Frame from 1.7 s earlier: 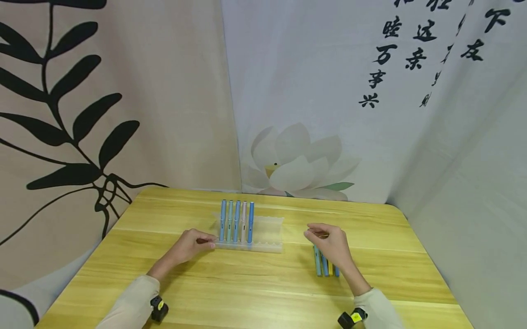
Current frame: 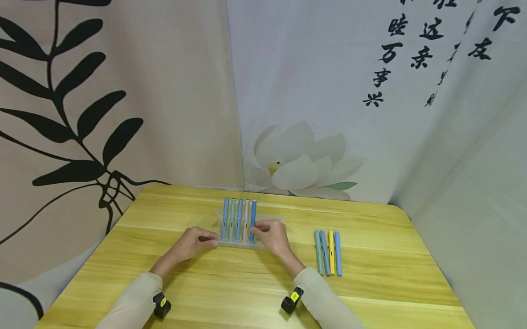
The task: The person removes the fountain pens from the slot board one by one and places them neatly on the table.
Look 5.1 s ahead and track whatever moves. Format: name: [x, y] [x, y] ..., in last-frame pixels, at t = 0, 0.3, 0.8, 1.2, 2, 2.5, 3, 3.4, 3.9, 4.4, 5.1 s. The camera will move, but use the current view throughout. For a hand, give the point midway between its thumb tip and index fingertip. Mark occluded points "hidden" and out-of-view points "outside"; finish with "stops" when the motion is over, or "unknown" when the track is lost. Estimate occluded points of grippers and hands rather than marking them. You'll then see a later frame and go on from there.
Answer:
dark blue fountain pen: [253, 221] [253, 221] [254, 216] [259, 216] [281, 216] [298, 219] [316, 223] [329, 227] [340, 236] [347, 246] [346, 252]
right hand: [247, 227] [247, 227] [249, 220] [253, 219] [274, 219] [291, 221] [309, 226] [322, 230] [335, 238] [340, 248] [341, 254]

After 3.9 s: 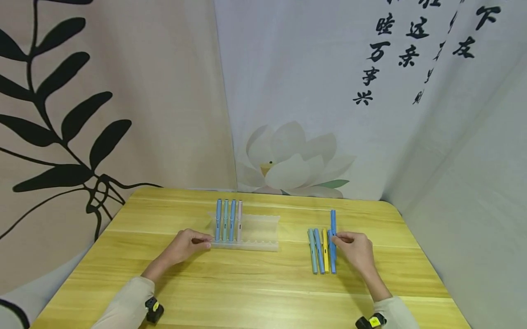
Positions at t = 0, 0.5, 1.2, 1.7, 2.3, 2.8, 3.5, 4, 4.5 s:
dark blue fountain pen: [333, 234] [339, 244] [339, 250] stops
right hand: [328, 236] [334, 246] [335, 252] [335, 249] [308, 232] [278, 228] [245, 228] [235, 227] [232, 228]

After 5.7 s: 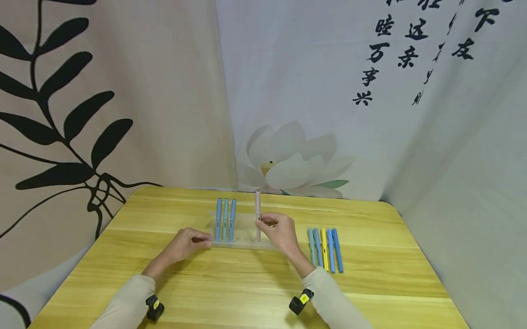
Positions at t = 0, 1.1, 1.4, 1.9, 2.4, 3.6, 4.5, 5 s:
pale pink fountain pen: [259, 217] [302, 220] [314, 221] [330, 228] [344, 237] [344, 251] stops
right hand: [251, 220] [295, 223] [306, 225] [324, 230] [338, 239] [341, 249] [308, 224] [279, 223]

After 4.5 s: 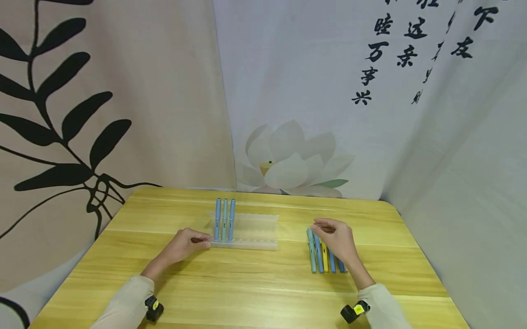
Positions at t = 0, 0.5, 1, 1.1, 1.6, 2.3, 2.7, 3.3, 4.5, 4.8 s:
light blue fountain pen: [231, 220] [231, 220] [231, 220] [231, 220] [231, 220] [232, 220] [232, 219] [239, 213] [284, 214] [298, 216]
right hand: [307, 223] [278, 223] [252, 225] [248, 226] [233, 227] [226, 227] [226, 224] [232, 218] [277, 218] [293, 219]

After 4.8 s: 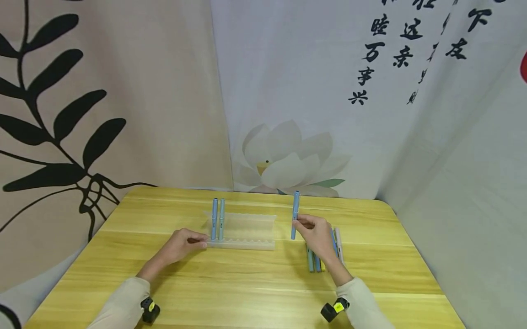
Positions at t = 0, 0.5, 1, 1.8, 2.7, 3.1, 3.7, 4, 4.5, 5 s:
light blue fountain pen: [295, 216] [321, 220] [344, 228] [351, 245] [343, 247] stops
right hand: [289, 219] [314, 223] [338, 229] [346, 247] [340, 242] [326, 229] [292, 223] [274, 221] [248, 224] [230, 227]

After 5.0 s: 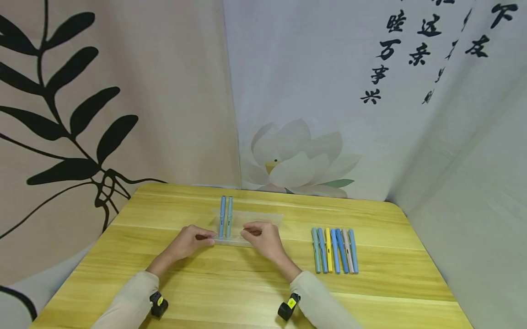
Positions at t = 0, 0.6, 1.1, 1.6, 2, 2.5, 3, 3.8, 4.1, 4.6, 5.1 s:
pale green fountain pen: [230, 218] [230, 218] [230, 219] [228, 218] [229, 213] [240, 213] [253, 215] [280, 217] [291, 217] [317, 219] [340, 223]
right hand: [238, 228] [225, 223] [223, 225] [223, 224] [224, 217] [234, 218] [246, 219] [273, 221] [286, 222] [310, 224] [333, 227]

